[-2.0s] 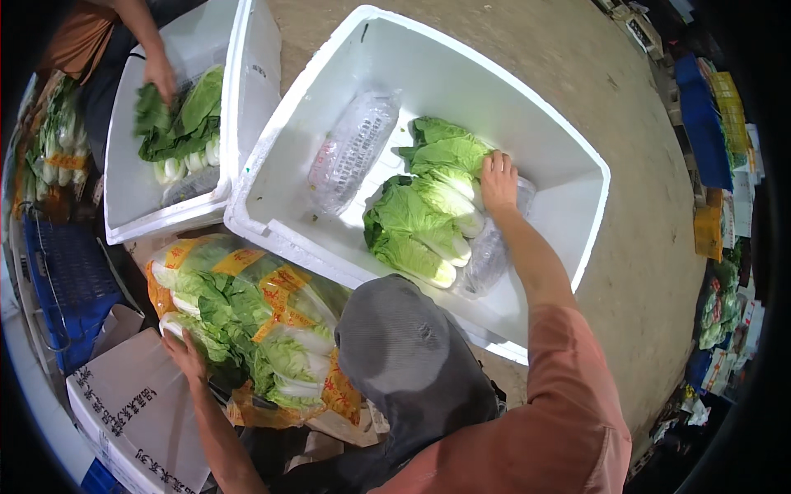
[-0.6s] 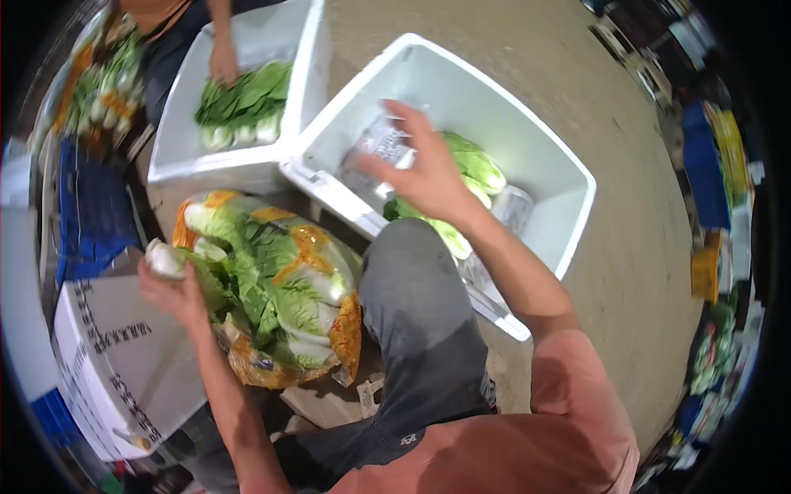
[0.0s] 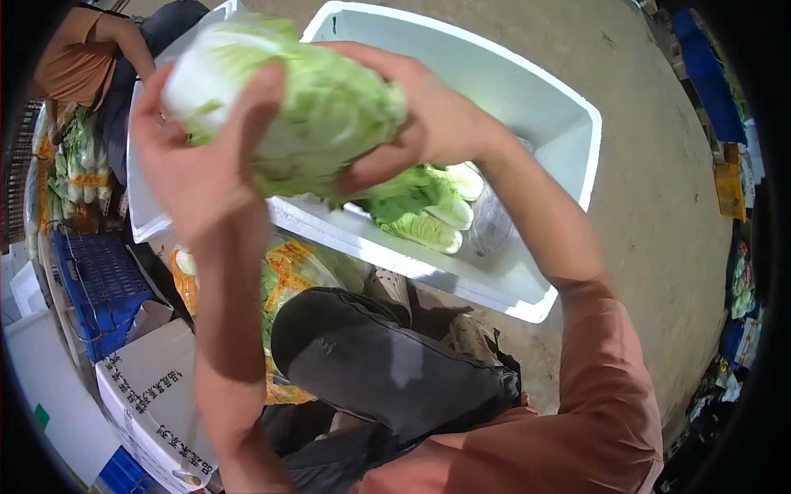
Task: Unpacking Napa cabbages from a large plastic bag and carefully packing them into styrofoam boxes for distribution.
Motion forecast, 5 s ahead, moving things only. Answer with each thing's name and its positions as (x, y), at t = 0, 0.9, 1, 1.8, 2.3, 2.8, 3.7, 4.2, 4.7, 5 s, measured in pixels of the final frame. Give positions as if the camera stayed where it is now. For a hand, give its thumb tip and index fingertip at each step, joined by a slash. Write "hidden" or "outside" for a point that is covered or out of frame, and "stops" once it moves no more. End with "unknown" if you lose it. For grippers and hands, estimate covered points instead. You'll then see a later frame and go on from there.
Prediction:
pale green napa cabbage: (284, 109) (361, 186) (357, 188) (351, 184) (353, 177) (353, 177) (345, 186) hidden hidden hidden
white-stemmed napa cabbage: hidden hidden hidden hidden hidden hidden hidden (197, 267) (225, 246) (227, 237)
left hand: (269, 73)/(186, 66) (306, 149)/(299, 145) (311, 151)/(304, 147) (294, 145)/(286, 138) (291, 148)/(282, 141) (303, 137)/(296, 129) (295, 145)/(288, 138) (224, 302)/(206, 305) (193, 242)/(198, 259) (194, 232)/(194, 247)
right hand: (349, 191)/(301, 62) (379, 214)/(361, 189) (382, 212)/(365, 189) (373, 219)/(355, 181) (325, 160)/(354, 162) (346, 141)/(365, 148) (342, 213)/(350, 174) (374, 199)/(360, 166) (407, 148)/(425, 95) (370, 172)/(383, 106)

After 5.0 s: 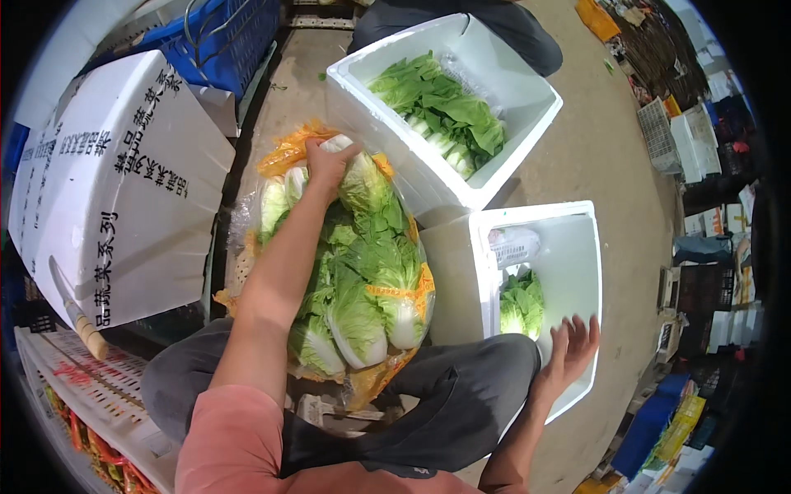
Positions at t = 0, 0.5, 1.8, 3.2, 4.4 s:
white-stemmed napa cabbage: (360, 179) (516, 243) (480, 293) (498, 297) (498, 297)
leafy napa cabbage: hidden hidden hidden (318, 355) (326, 297)
left hand: (361, 145)/(329, 142) (524, 271)/(539, 164) (311, 282)/(288, 258) (374, 356)/(371, 310) (302, 319)/(284, 271)
right hand: (564, 331)/(592, 316) (503, 332)/(582, 231) (471, 283)/(492, 269) (398, 334)/(410, 288) (381, 343)/(393, 267)

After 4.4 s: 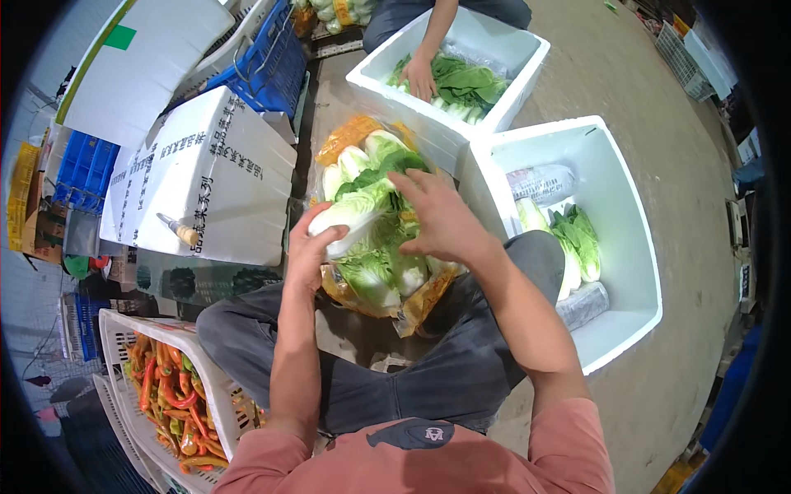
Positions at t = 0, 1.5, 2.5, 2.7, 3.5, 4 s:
leafy napa cabbage: (356, 207) (374, 212) (594, 232) (566, 230) (557, 227) (549, 228)
left hand: (343, 231)/(332, 205) (342, 229)/(350, 203) (441, 219)/(427, 172) (396, 225)/(378, 190) (359, 257)/(336, 238) (371, 281)/(337, 266)
right hand: (407, 246)/(396, 173) (375, 223)/(373, 179) (594, 236)/(607, 208) (562, 234)/(579, 203) (543, 221)/(569, 204) (527, 224)/(548, 207)

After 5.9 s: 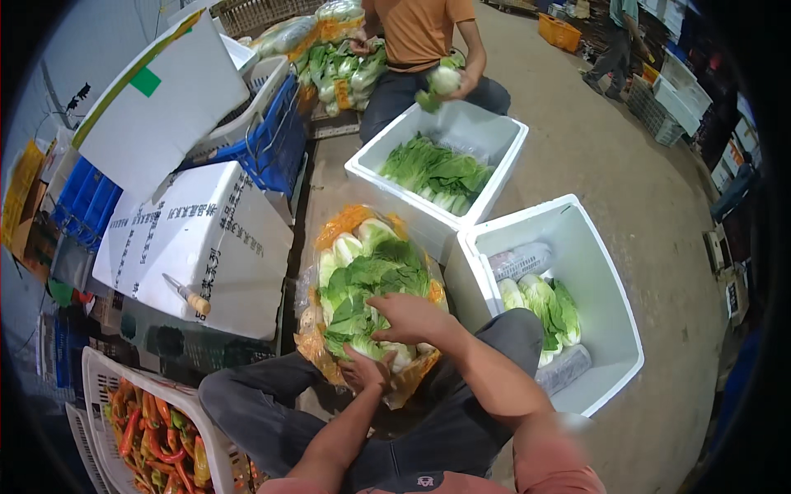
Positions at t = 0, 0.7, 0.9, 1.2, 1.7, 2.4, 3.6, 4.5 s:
leafy napa cabbage: (356, 329) (352, 323) (352, 323) (352, 322) (350, 323) (350, 322) (371, 271) (378, 326)
left hand: (390, 357)/(342, 345) (375, 357)/(333, 346) (374, 357)/(333, 345) (376, 355)/(338, 339) (377, 353)/(338, 341) (375, 352)/(336, 344) (359, 324)/(342, 277) (329, 327)/(364, 298)
right hand: (378, 338)/(372, 303) (375, 334)/(372, 298) (376, 333)/(375, 298) (375, 336)/(375, 302) (376, 336)/(375, 304) (377, 336)/(376, 303) (395, 292)/(397, 223) (401, 297)/(354, 275)

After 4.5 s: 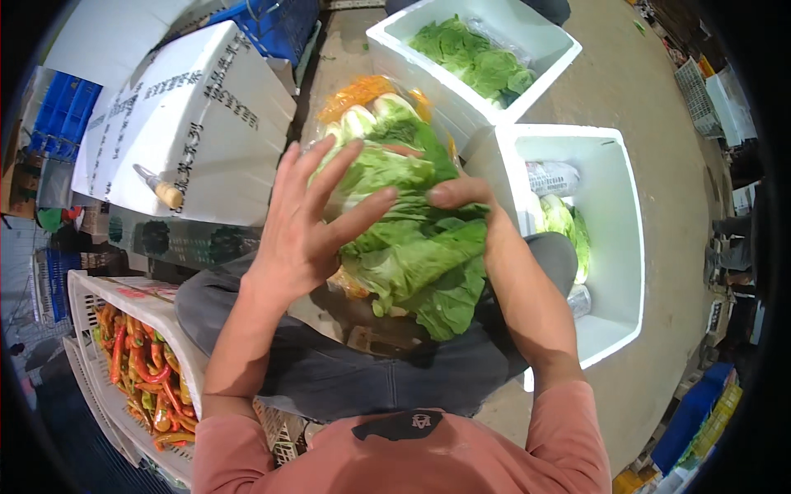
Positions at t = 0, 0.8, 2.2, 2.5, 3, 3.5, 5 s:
leafy napa cabbage: (402, 228) (367, 189) (602, 236) (577, 226) (584, 219) (576, 217) (591, 228)
left hand: (334, 223)/(390, 189) (330, 200)/(362, 181) (405, 253)/(392, 212) (403, 279)/(390, 238) (397, 271)/(388, 239) (413, 294)/(399, 261) (396, 196)/(408, 194)
right hand: (442, 195)/(375, 157) (406, 246)/(391, 126) (593, 245)/(611, 223) (570, 235)/(589, 212) (570, 234)/(588, 205) (553, 215)/(582, 212) (420, 208)/(447, 209)

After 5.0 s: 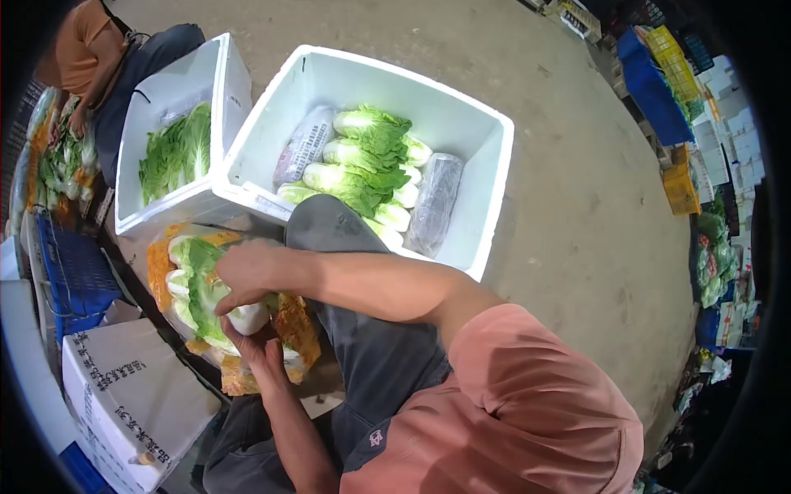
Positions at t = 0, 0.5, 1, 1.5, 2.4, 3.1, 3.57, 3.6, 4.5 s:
large broad-leafed napa cabbage: (241, 296) (158, 246) (144, 269) (159, 216) (390, 229) hidden hidden hidden hidden
small pale napa cabbage: hidden hidden hidden hidden hidden (223, 321) (233, 337) (236, 333) (221, 333)
left hand: (220, 316)/(234, 296) (228, 315)/(195, 290) (210, 355)/(170, 309) (237, 326)/(166, 308) (235, 337)/(232, 329) (256, 330)/(246, 336) (239, 347)/(245, 356) (241, 345)/(246, 354) (215, 334)/(235, 337)
right hand: (223, 315)/(244, 285) (191, 228)/(185, 197) (222, 161)/(172, 221) (206, 237)/(180, 190) (392, 245)/(400, 209) (433, 206)/(431, 171) (215, 309)/(205, 290) (218, 325)/(210, 306) (227, 317)/(240, 295)

